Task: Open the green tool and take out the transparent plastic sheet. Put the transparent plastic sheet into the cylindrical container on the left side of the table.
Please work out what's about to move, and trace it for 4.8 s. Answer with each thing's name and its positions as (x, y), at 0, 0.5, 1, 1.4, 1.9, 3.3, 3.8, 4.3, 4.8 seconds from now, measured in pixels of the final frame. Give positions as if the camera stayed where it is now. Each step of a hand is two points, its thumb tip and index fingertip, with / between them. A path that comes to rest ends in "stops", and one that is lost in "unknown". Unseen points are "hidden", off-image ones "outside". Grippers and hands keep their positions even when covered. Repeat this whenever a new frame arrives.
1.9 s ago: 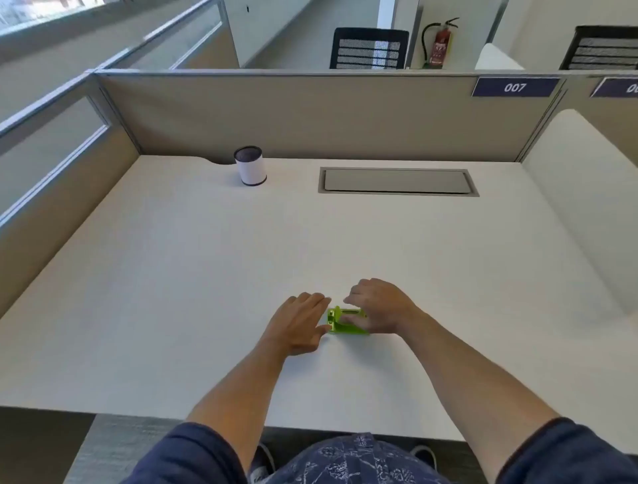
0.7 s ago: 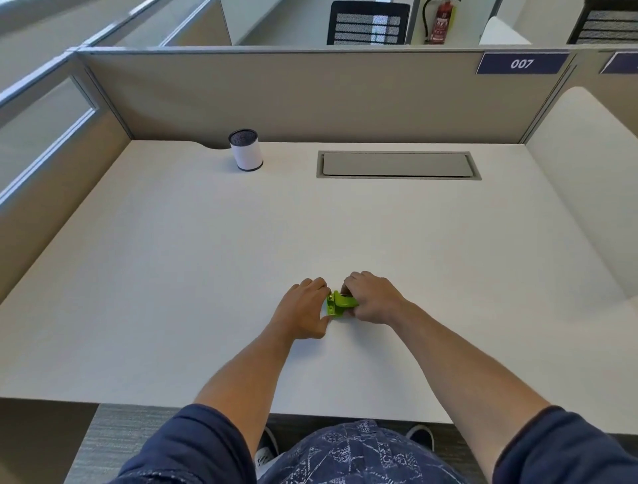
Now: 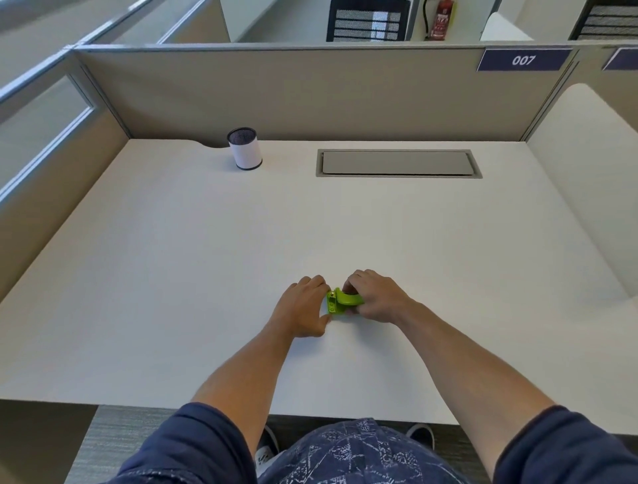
green hole punch: (343, 301) (348, 299) (353, 302) (353, 303) (353, 304) (350, 300) (351, 289) (378, 285) (422, 290)
left hand: (332, 317)/(328, 295) (343, 308)/(342, 289) (337, 307)/(343, 294) (339, 311)/(341, 295) (339, 311)/(340, 294) (338, 311)/(337, 294) (342, 300)/(342, 284) (349, 297)/(347, 266) (341, 320)/(339, 290)
right hand: (347, 309)/(347, 293) (346, 313)/(349, 290) (373, 321)/(369, 294) (370, 319)/(366, 293) (370, 320)/(366, 296) (371, 323)/(367, 291) (361, 297)/(353, 282) (385, 293)/(389, 280) (420, 298)/(437, 296)

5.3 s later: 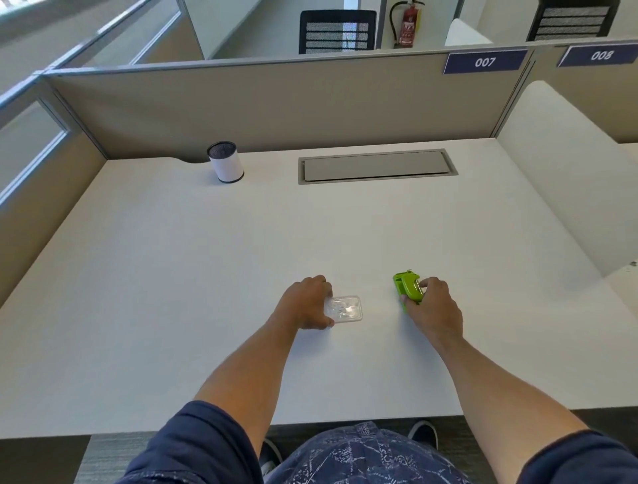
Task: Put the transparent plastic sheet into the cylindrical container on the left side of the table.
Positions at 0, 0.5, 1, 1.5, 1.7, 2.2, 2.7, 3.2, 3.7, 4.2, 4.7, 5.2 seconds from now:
transparent plastic tray: (342, 309) (339, 287) (323, 251) (281, 199) (264, 180) (235, 142) (220, 137) (216, 144) (218, 147) (219, 145) (234, 136) (280, 177)
left hand: (333, 321)/(329, 295) (332, 300)/(324, 277) (318, 264)/(310, 242) (275, 212)/(271, 191) (260, 193)/(250, 172) (228, 162)/(212, 151) (237, 157)/(207, 149) (233, 155)/(217, 151) (235, 155)/(217, 152) (235, 157)/(215, 151) (239, 161)/(212, 138) (275, 193)/(263, 169)
right hand: (404, 298)/(424, 289) (367, 276)/(369, 279) (345, 252)/(341, 256) (299, 203)/(298, 207) (284, 186)/(283, 188) (257, 150)/(255, 150) (236, 140)/(234, 136) (232, 140)/(230, 146) (237, 144)/(232, 147) (236, 139)/(233, 143) (256, 138)/(254, 140) (302, 184)/(302, 178)

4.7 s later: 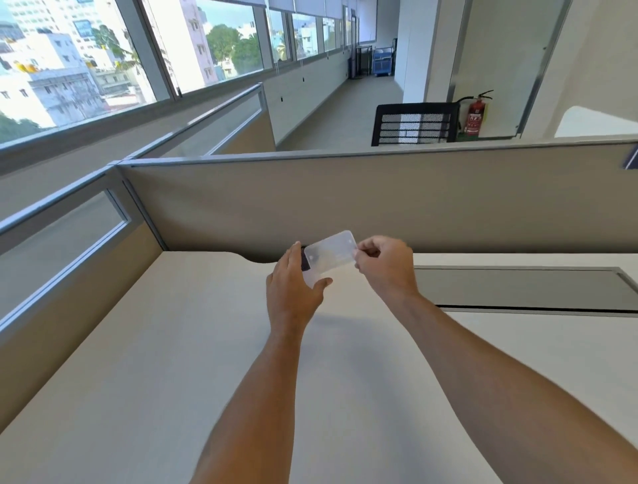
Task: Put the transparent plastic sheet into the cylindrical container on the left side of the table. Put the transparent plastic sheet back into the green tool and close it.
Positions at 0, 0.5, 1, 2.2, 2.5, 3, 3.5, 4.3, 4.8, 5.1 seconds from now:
transparent plastic tray: (330, 251) (405, 328) outside outside outside outside hidden hidden hidden hidden
left hand: (328, 280)/(294, 246) (392, 352)/(373, 306) outside/(462, 456) outside outside outside outside outside outside outside
right hand: (359, 253)/(356, 256) (444, 342)/(443, 332) outside/(547, 483) outside outside outside outside outside outside outside

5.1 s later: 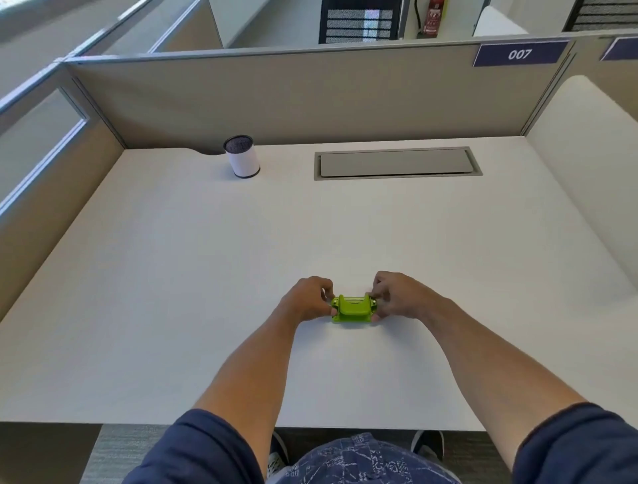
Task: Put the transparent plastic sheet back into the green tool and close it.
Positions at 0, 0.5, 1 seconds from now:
right hand: (374, 325)/(375, 308) (375, 322)/(365, 299) (374, 319)/(368, 305)

